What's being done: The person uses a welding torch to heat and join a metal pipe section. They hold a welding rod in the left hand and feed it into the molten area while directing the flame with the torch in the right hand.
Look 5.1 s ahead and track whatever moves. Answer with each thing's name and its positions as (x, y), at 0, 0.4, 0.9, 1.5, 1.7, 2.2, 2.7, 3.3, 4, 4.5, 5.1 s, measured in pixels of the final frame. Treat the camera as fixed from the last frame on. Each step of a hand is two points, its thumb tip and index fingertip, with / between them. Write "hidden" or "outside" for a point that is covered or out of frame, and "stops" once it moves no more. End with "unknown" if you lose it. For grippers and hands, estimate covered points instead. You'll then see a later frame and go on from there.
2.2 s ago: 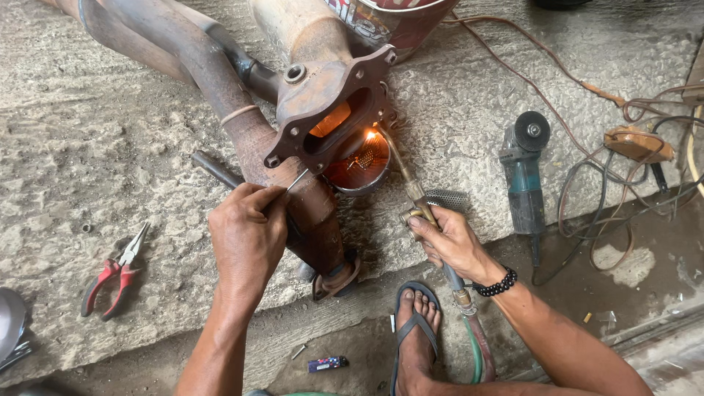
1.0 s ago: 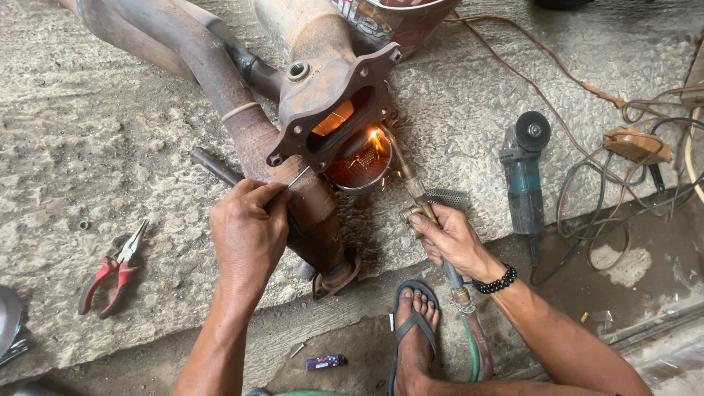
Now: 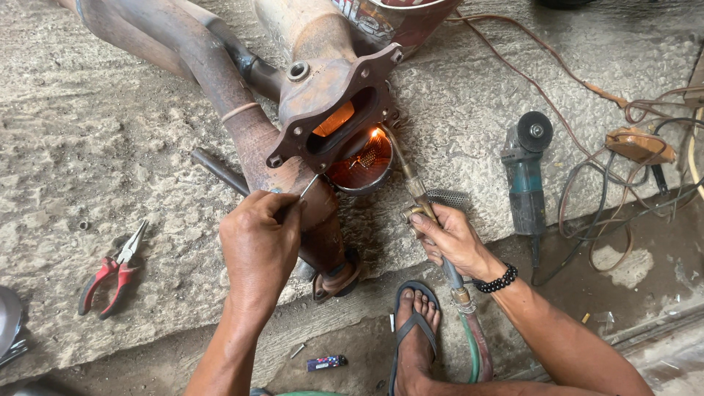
left hand: (299, 204)/(298, 201) (297, 203)/(296, 200) (297, 203)/(297, 197) (289, 211)/(292, 194) (286, 215)/(278, 205) (286, 215)/(275, 221) (284, 213)/(274, 220) (281, 214)/(271, 223) (286, 216)/(276, 223) (285, 214)/(277, 220) (284, 209)/(276, 217)

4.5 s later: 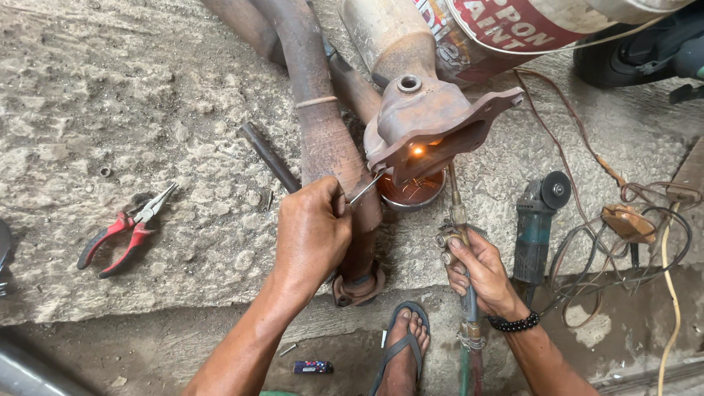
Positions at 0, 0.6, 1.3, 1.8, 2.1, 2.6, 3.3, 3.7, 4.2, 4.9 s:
gas welding torch: (460, 229) (462, 230) (462, 230) (461, 228) (460, 229) (460, 227) (460, 227) (459, 228) (459, 227) (525, 287)
left hand: (342, 212)/(337, 217) (342, 207)/(337, 214) (345, 207)/(339, 214) (345, 208)/(341, 215) (349, 206)/(346, 214) (347, 206)/(347, 214) (349, 205)/(350, 213) (351, 207)/(351, 213) (352, 206)/(351, 214) (360, 205)/(358, 204)
right hand: (453, 241)/(447, 246) (455, 241)/(448, 244) (456, 242)/(444, 242) (455, 240)/(442, 240) (453, 240)/(443, 241) (454, 240)/(442, 239) (453, 240)/(443, 239) (453, 240)/(446, 252) (453, 241)/(447, 253) (515, 295)/(508, 297)

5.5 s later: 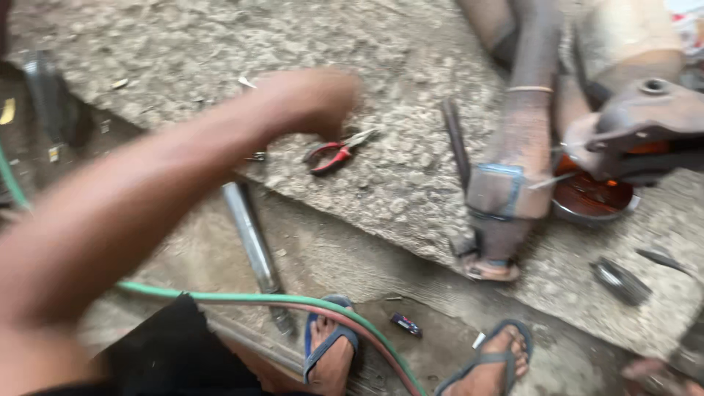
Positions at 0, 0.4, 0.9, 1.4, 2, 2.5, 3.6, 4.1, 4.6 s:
gas welding torch: (646, 353) (616, 343) (572, 326) (570, 321) stops
bundle of welding rods: (198, 166) (193, 167) (213, 169) (287, 228) (341, 304) (342, 301) (351, 266) (315, 284) (195, 121)
left hand: (323, 133)/(326, 128) (178, 207)/(166, 178) (352, 331)/(352, 309) (285, 264)/(295, 242) (332, 285)/(342, 285) (334, 284)/(349, 282) (334, 268)/(318, 290) (302, 268)/(306, 288) (320, 325)/(320, 310)
right hand: (640, 373)/(617, 361) (598, 340)/(610, 327) (557, 322)/(575, 323) (574, 320)/(567, 257) (529, 301)/(534, 292) (524, 294)/(528, 282) (615, 302)/(617, 300) (625, 320)/(633, 317) outside

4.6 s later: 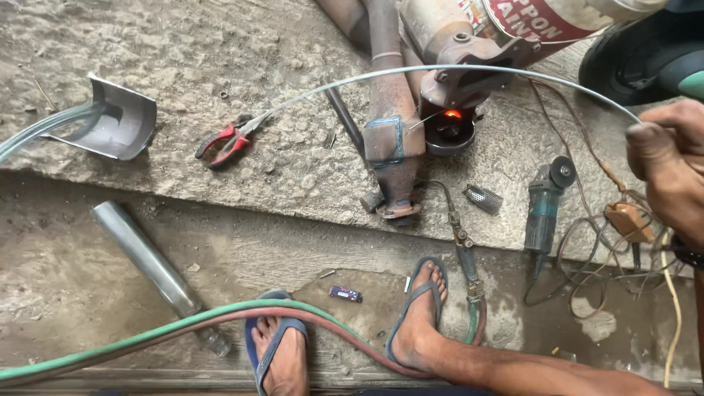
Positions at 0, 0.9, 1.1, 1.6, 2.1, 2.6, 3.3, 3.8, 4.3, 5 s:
gas welding torch: (461, 238) (461, 238) (461, 238) (461, 238) (485, 245) (535, 235) (500, 182) (512, 209) (477, 207) (470, 206)
long welding rod: (451, 67) (367, 271) (368, 283) (347, 216) (326, 193) (330, 186) (343, 182) (356, 172) (368, 168) (368, 167)
left hand: (262, 331)/(257, 317) (315, 292)/(348, 270) (343, 301)/(366, 279) (316, 240)/(326, 236) (306, 226)/(309, 210) (314, 217)/(319, 207) (329, 202)/(333, 191) (341, 197)/(343, 187) (355, 187)/(357, 179) (355, 188)/(357, 180)
right hand: (643, 127)/(644, 129) (516, 222)/(484, 217) (494, 243)/(466, 235) (475, 258)/(486, 231) (476, 260)/(478, 254) (525, 239)/(518, 252) (489, 180)/(485, 190) (509, 214)/(491, 211) (476, 213)/(459, 219) (467, 215)/(455, 226)

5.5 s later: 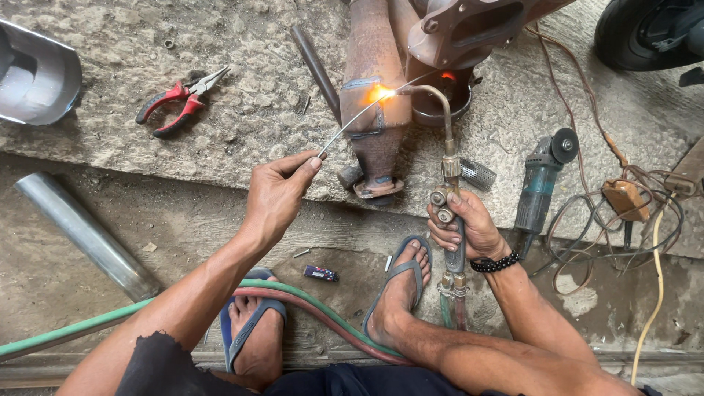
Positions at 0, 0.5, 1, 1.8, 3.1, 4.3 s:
gas welding torch: (451, 187) (451, 187) (451, 188) (458, 188) (474, 157) (477, 145)
left hand: (317, 162)/(321, 151) (318, 162)/(322, 152) (318, 162)/(321, 152) (320, 160)/(325, 150) (324, 159)/(334, 158) (327, 155)/(333, 159)
right hand: (447, 195)/(434, 207) (449, 197)/(429, 192) (448, 195)/(430, 193) (456, 196)/(434, 190) (470, 154)/(466, 171) (471, 154)/(466, 169)

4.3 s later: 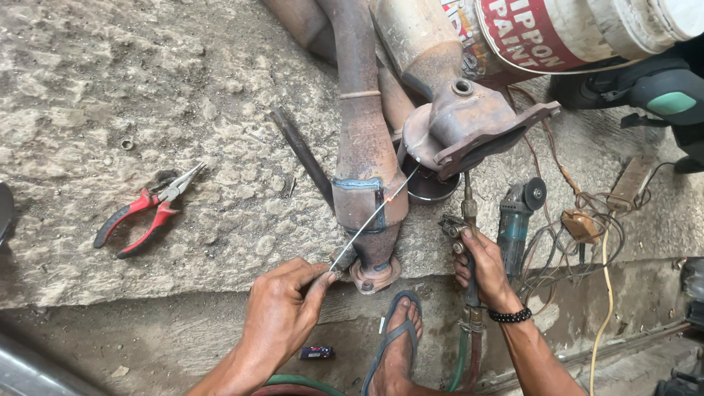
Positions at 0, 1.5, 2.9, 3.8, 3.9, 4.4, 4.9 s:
long welding rod: (347, 249) (340, 238) (339, 237) (341, 231) stops
left hand: (331, 275)/(336, 275) (322, 263)/(327, 268) (324, 259)/(330, 258) (323, 254)/(327, 256) (326, 254)/(329, 257) stops

